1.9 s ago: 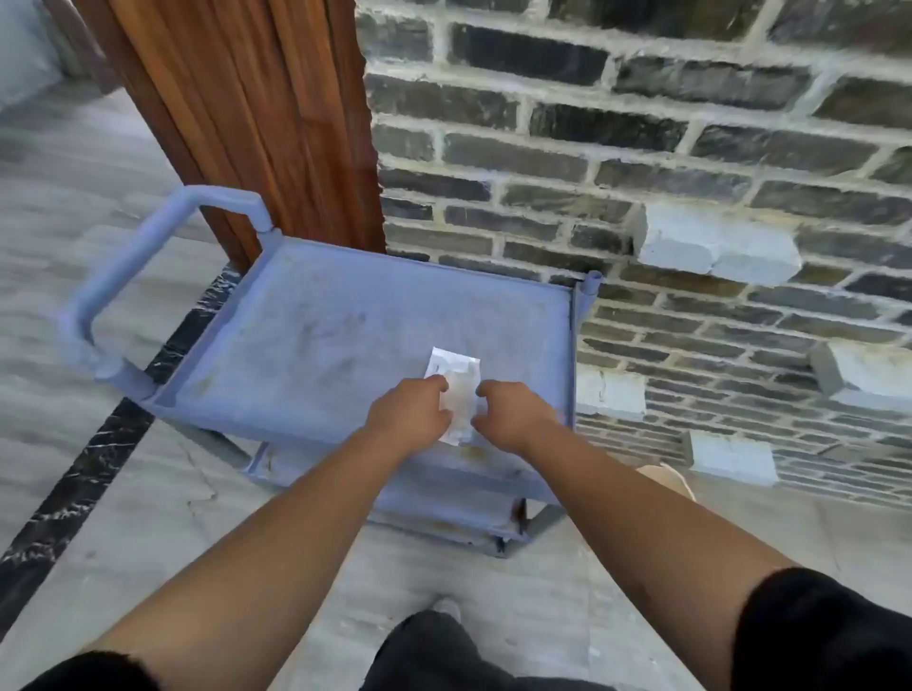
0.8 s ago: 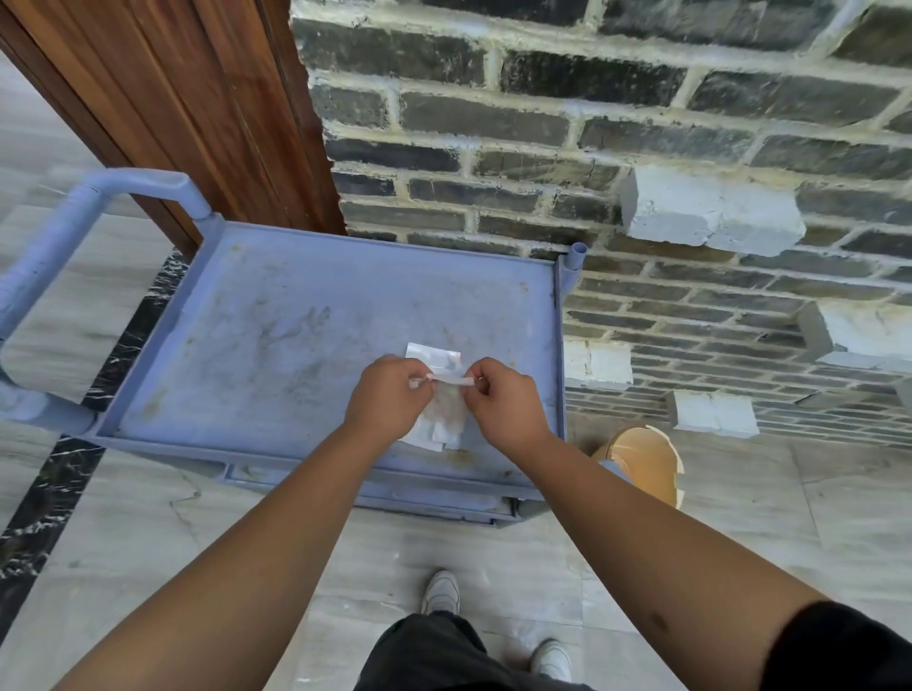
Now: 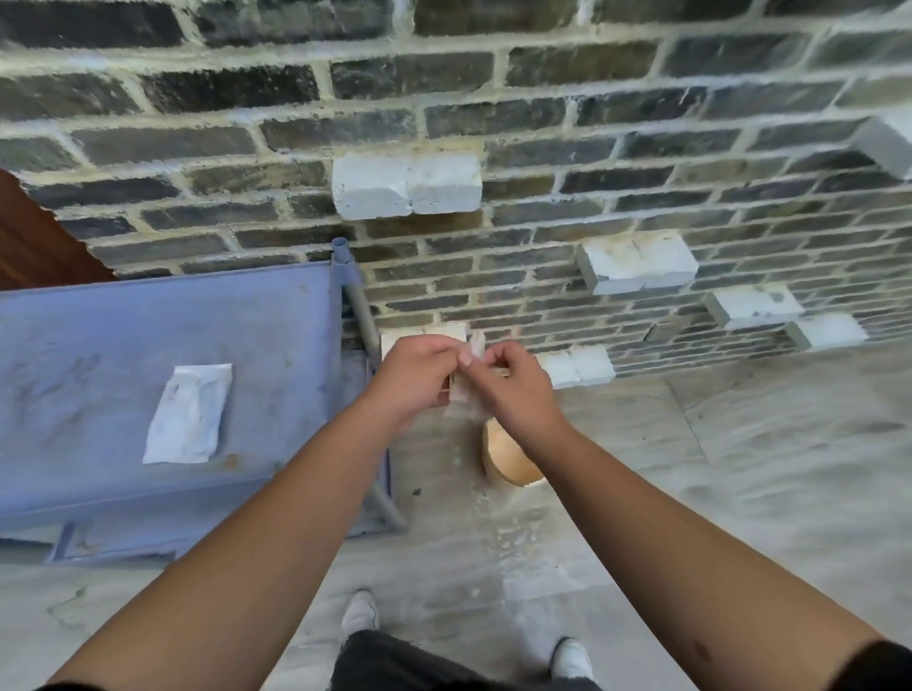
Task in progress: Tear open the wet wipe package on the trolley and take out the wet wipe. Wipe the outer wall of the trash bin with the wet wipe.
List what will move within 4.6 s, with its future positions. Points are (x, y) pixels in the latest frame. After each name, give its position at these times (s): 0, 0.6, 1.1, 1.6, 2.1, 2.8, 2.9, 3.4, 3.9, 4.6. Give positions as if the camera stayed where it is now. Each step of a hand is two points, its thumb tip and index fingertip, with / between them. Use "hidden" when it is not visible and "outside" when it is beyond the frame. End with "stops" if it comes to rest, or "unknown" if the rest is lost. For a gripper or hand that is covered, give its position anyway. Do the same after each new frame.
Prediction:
white wet wipe: (465, 373) (598, 448) (529, 495) (560, 477) (555, 457) (496, 478) (490, 494) (550, 451) (524, 485) (501, 494)
beige plastic trash bin: (510, 456) (510, 456) (510, 456) (510, 456) (515, 460) (544, 502) (543, 501) (518, 532) (515, 537) (506, 534)
left hand: (464, 354)/(478, 359) (558, 421)/(575, 432) (509, 490)/(509, 478) (519, 483)/(520, 472) (497, 502)/(507, 497) (518, 546)/(523, 529) (518, 540)/(516, 535) (478, 503)/(476, 506) (482, 493)/(482, 494) (480, 486)/(476, 489)
right hand: (460, 351)/(476, 368) (616, 425)/(607, 422) (544, 487)/(538, 482) (564, 473)/(556, 462) (567, 447)/(556, 447) (493, 480)/(492, 487) (490, 488)/(494, 503) (560, 444)/(544, 440) (526, 487)/(514, 482) (502, 519)/(491, 500)

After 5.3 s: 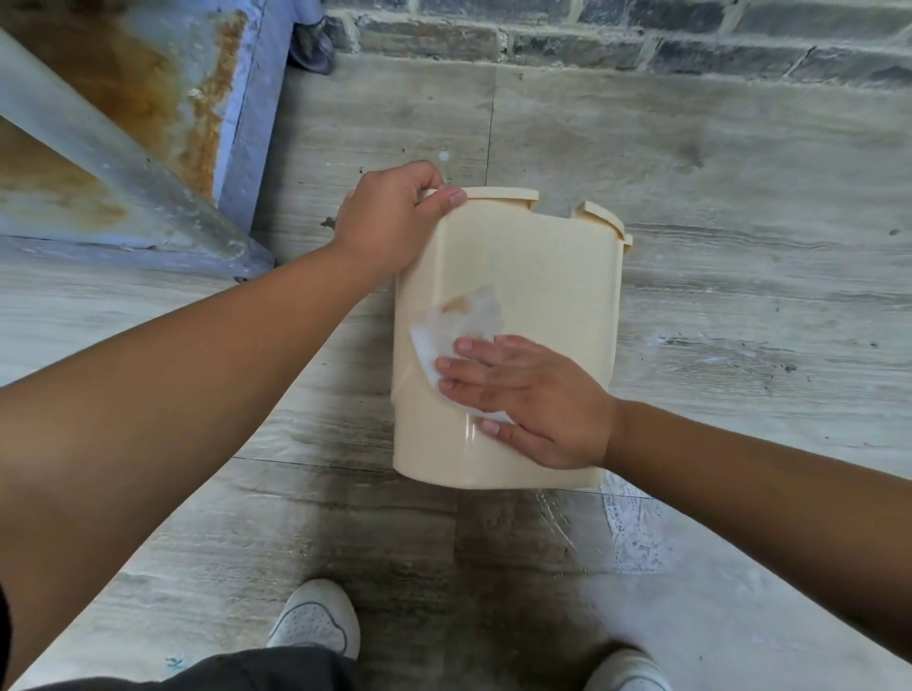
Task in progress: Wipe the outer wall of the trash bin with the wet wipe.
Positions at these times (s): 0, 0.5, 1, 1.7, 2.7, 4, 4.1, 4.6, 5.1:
white wet wipe: (456, 339) (468, 460) (514, 251) (441, 482) (450, 342) (550, 286) (538, 264) (617, 158) (423, 301)
beige plastic trash bin: (506, 339) (499, 336) (481, 343) (484, 336) (443, 327) (447, 326) (470, 318) (445, 290) (445, 289)
left hand: (461, 190)/(438, 210) (439, 201)/(438, 196) (468, 260)/(483, 229) (463, 244)/(487, 220) (421, 255)/(417, 196) (403, 239)/(406, 225) (400, 233)/(423, 250) (414, 220)/(380, 126) (404, 211)/(413, 146)
right hand: (477, 413)/(444, 378) (488, 455)/(460, 460) (523, 302)/(506, 258) (479, 505)/(442, 486) (457, 361)/(435, 311) (583, 276)/(563, 270) (574, 253)/(554, 257) (618, 137)/(614, 125) (434, 328)/(404, 287)

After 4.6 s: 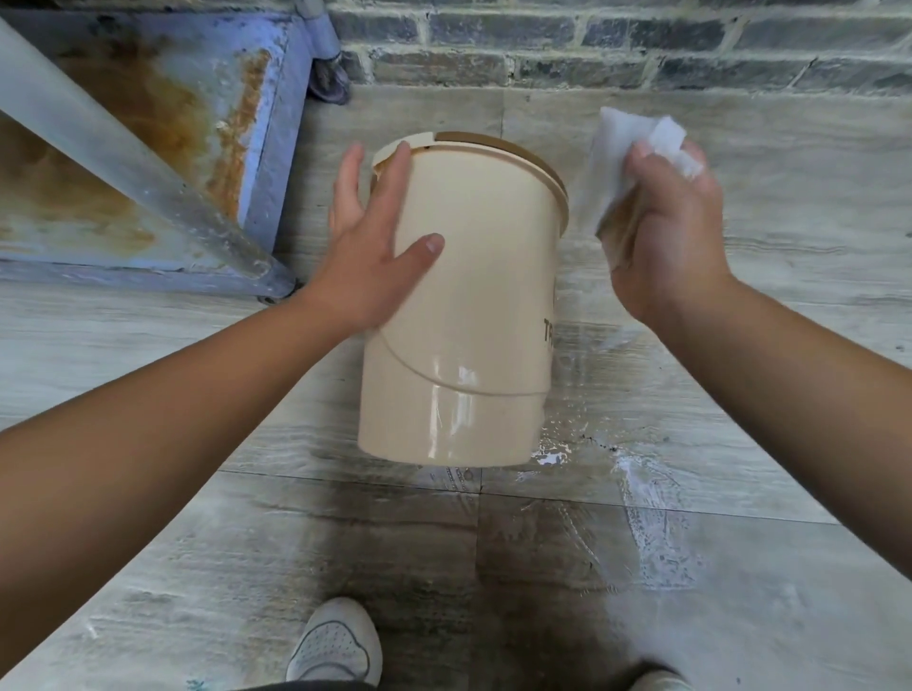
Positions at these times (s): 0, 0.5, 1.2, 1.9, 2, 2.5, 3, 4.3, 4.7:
white wet wipe: (630, 168) (444, 312) (528, 345) (499, 212) (511, 206) (483, 295) (432, 401) (468, 364) (579, 397)
beige plastic trash bin: (463, 302) (463, 301) (412, 306) (464, 291) (472, 287) stops
left hand: (433, 234)/(399, 148) (423, 227)/(431, 165) (373, 221)/(337, 184) (410, 237)/(371, 198) (444, 237)/(424, 184) (439, 248)/(420, 195) (454, 254)/(459, 203) stops
right hand: (629, 149)/(625, 137) (454, 338)/(425, 299) (543, 336)/(530, 356) (504, 244)/(491, 218) (514, 234)/(502, 209) (497, 330)/(472, 295) (444, 437)/(412, 402) (470, 425)/(444, 380) (567, 400)/(562, 363)

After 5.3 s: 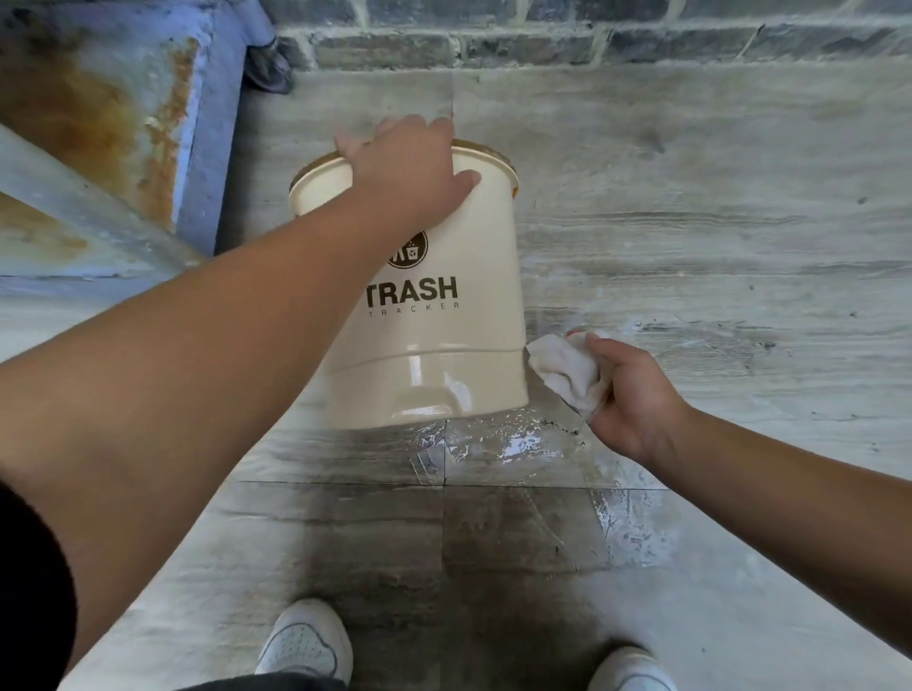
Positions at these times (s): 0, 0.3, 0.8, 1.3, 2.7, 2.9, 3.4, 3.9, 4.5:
white wet wipe: (569, 370) (602, 312) (565, 245) (497, 104) (530, 263) (503, 215) (323, 314) (382, 389) (319, 371)
beige plastic trash bin: (420, 288) (452, 269) (452, 244) (431, 243) (368, 245) (347, 246) (366, 284) (402, 299) (395, 313)
left hand: (473, 171)/(440, 140) (416, 109)/(408, 130) (394, 140)/(363, 87) (432, 207)/(391, 132) (272, 218)/(280, 163) (313, 216)/(269, 176) (287, 216)/(263, 232) (388, 199)/(373, 123) (385, 156)/(350, 163)
right hand: (578, 340)/(566, 339) (614, 282)/(589, 282) (528, 238)/(532, 248) (483, 105)/(493, 83) (531, 280)/(534, 274) (509, 236)/(516, 229) (353, 321)/(331, 305) (414, 384)/(390, 377) (351, 361)/(327, 347)

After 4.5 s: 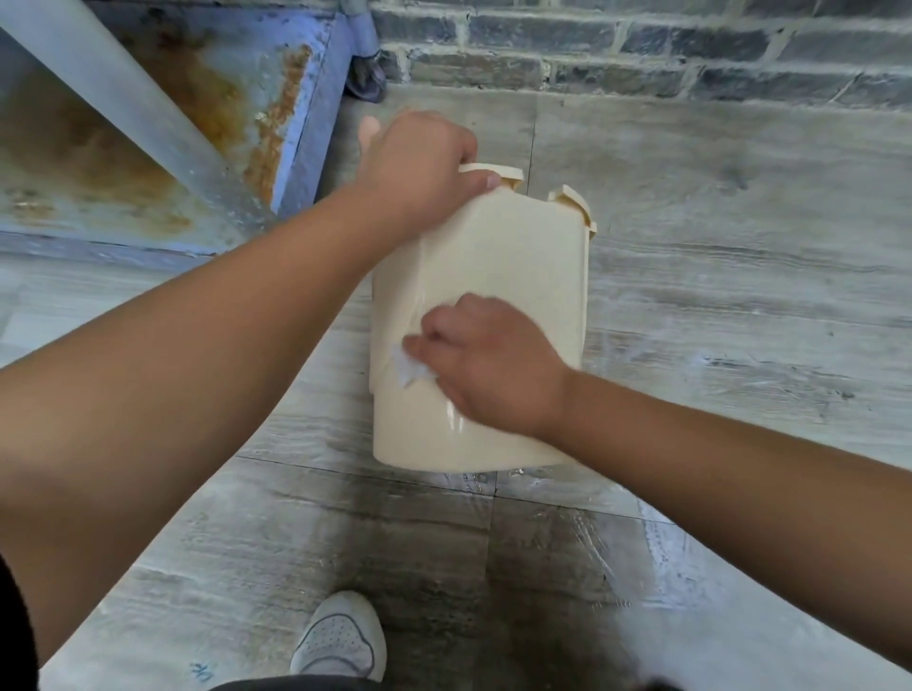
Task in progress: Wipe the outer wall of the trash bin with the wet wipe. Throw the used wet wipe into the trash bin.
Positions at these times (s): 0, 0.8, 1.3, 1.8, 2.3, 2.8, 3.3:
white wet wipe: (410, 363) (682, 286) (724, 275) (749, 189) (637, 67) (552, 174) (552, 174)
beige plastic trash bin: (482, 316) (540, 248) (546, 223) (575, 139) (556, 129) (566, 132) (581, 115)
left hand: (500, 165)/(462, 168) (484, 137)/(452, 132) (434, 246)/(427, 241) (452, 190)/(464, 183) (442, 213)/(466, 185) (459, 216)/(476, 189) (496, 157)/(445, 106)
right hand: (444, 357)/(422, 341) (674, 288)/(677, 266) (709, 268)/(716, 214) (761, 179)/(768, 105) (656, 68)/(642, 67) (618, 108)/(588, 64) (649, 211)/(714, 106)

